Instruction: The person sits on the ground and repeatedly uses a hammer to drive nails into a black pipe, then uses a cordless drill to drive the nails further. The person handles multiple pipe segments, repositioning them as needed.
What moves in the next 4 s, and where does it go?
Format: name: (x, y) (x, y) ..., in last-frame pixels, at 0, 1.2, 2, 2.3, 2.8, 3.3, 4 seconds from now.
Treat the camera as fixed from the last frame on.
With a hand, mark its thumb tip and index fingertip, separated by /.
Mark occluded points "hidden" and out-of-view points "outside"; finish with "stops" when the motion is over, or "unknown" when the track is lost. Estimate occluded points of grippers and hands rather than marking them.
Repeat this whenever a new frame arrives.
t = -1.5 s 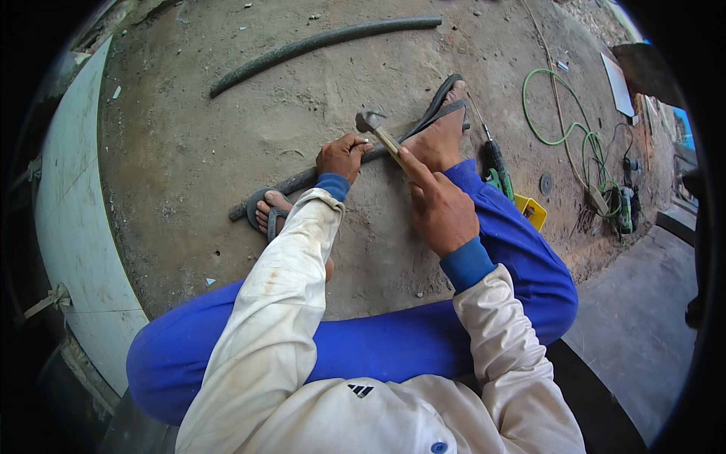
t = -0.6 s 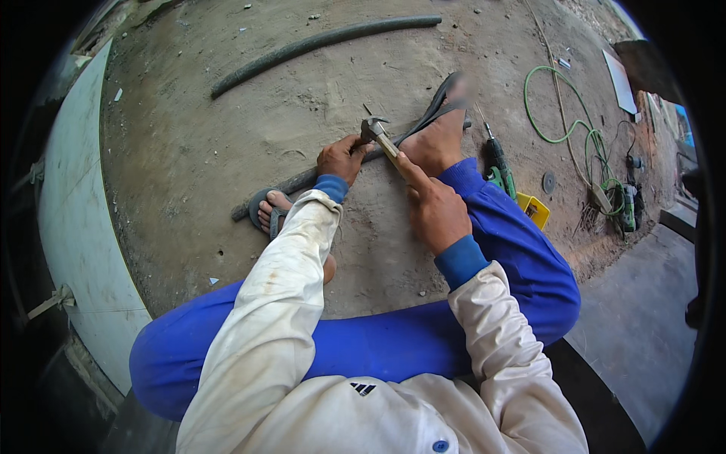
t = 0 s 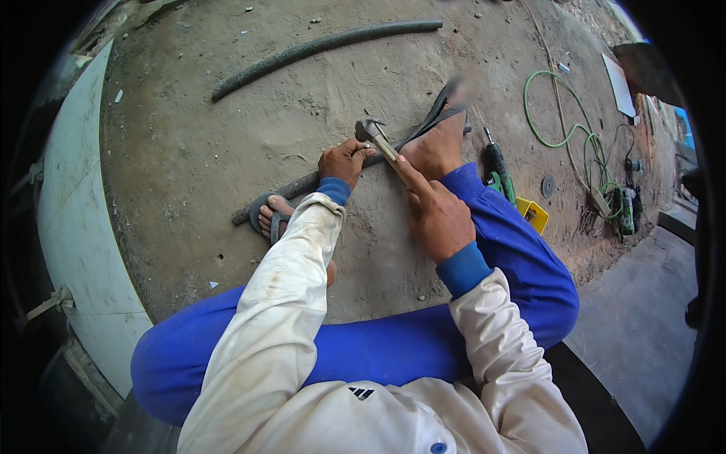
claw hammer with wooden handle: (390, 153) (500, 175) (572, 184) (597, 189) (403, 161) (396, 155) (536, 196)
short silver nail: (368, 145) hidden (366, 147) (366, 145) (368, 146) (369, 146) (351, 139)
left hand: (374, 149)/(366, 147) (358, 140)/(359, 139) (362, 146)/(360, 140) (362, 146)/(360, 140) (368, 146)/(363, 141) (371, 149)/(366, 143) (352, 132)/(353, 131)
right hand: (413, 193)/(402, 156) (513, 217)/(508, 178) (509, 279)/(513, 263) (579, 221)/(580, 198) (420, 200)/(419, 161) (410, 200)/(408, 160) (544, 228)/(548, 187)

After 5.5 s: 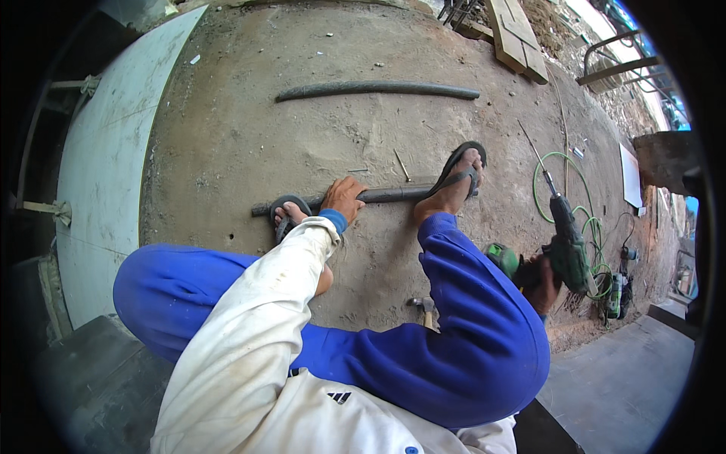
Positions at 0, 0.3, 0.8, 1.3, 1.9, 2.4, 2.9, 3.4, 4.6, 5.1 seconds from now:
green cordless drill: (567, 250) (554, 224) (463, 242) (439, 258) (436, 249) (434, 249) (432, 245) (424, 241) (418, 226) (420, 226)
left hand: (361, 205)/(366, 190) (374, 204)/(373, 195) (404, 207)/(420, 203) (403, 210)/(411, 211) (406, 206)/(409, 208) (404, 206)/(408, 209) (403, 205)/(407, 208) (404, 203)/(416, 217) (414, 196)/(419, 216) (413, 195)/(419, 216)
right hand: (544, 258)/(545, 251) (539, 251)/(542, 231) (475, 257)/(462, 222) (450, 266)/(436, 223) (447, 259)/(434, 218) (444, 260)/(431, 216) (442, 256)/(430, 213) (441, 258)/(427, 213) (440, 252)/(430, 217) (442, 250)/(432, 217)

